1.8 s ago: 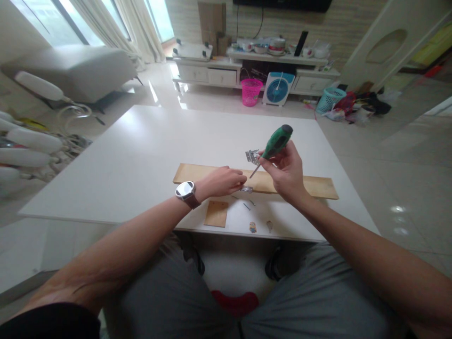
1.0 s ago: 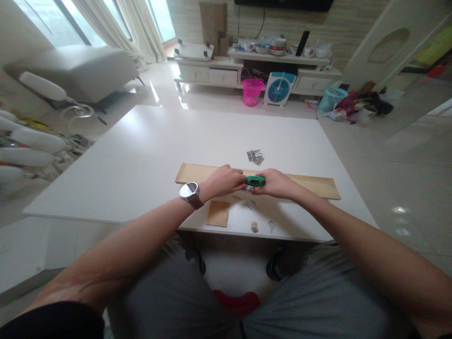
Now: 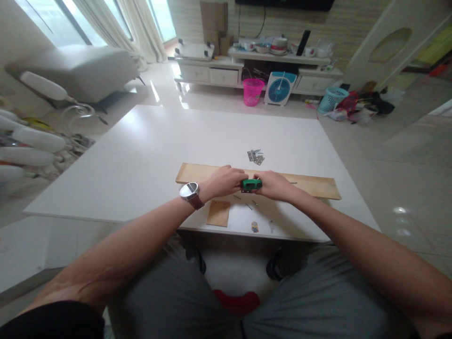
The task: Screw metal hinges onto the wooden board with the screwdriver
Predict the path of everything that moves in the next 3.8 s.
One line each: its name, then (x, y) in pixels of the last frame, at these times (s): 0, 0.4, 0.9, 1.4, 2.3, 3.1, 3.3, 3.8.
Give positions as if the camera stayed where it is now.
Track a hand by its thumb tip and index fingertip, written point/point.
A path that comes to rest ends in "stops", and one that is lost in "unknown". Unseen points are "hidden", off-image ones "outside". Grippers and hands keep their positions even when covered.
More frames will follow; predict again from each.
left hand: (242, 184)/(240, 186) (240, 185)/(240, 189) (240, 183)/(239, 188) (242, 180)/(240, 183) (234, 203)/(237, 207) (229, 187)/(231, 189) (234, 190)/(235, 190) (245, 186)/(244, 188)

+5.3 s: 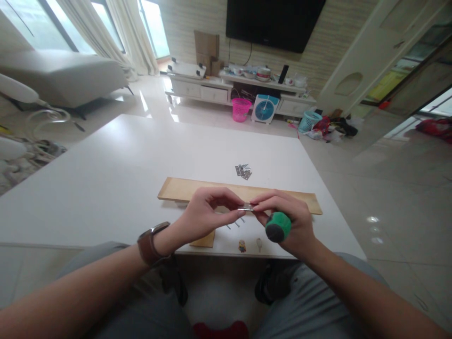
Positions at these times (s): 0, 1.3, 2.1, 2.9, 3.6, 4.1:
green-handled screwdriver: (280, 222) (275, 232) (275, 237) (306, 180) (287, 179) (284, 183)
small metal hinge: (245, 207) (248, 209) (248, 209) (234, 187) (209, 183) (211, 183)
left hand: (248, 213)/(244, 207) (245, 213)/(242, 213) (244, 215)/(241, 216) (232, 184)/(228, 182) (211, 187)/(211, 183) (207, 188)/(212, 186)
right hand: (255, 212)/(255, 217) (257, 209)/(256, 214) (258, 211)/(256, 215) (292, 164)/(292, 169) (277, 182)/(280, 175) (274, 187)/(275, 178)

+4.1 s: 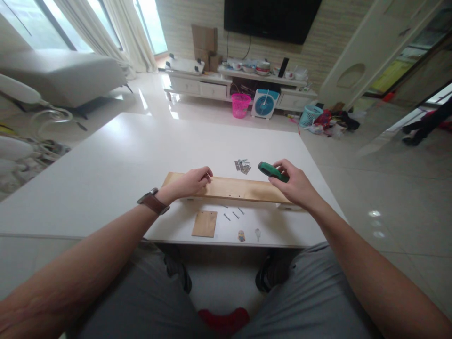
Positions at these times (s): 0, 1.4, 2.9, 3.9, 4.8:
green-handled screwdriver: (280, 175) (276, 182) (274, 184) stops
left hand: (207, 182)/(211, 180) (203, 178)/(205, 178) (202, 187)/(206, 182) stops
right hand: (270, 179)/(271, 171) (270, 186)/(268, 182) (269, 189)/(266, 184) stops

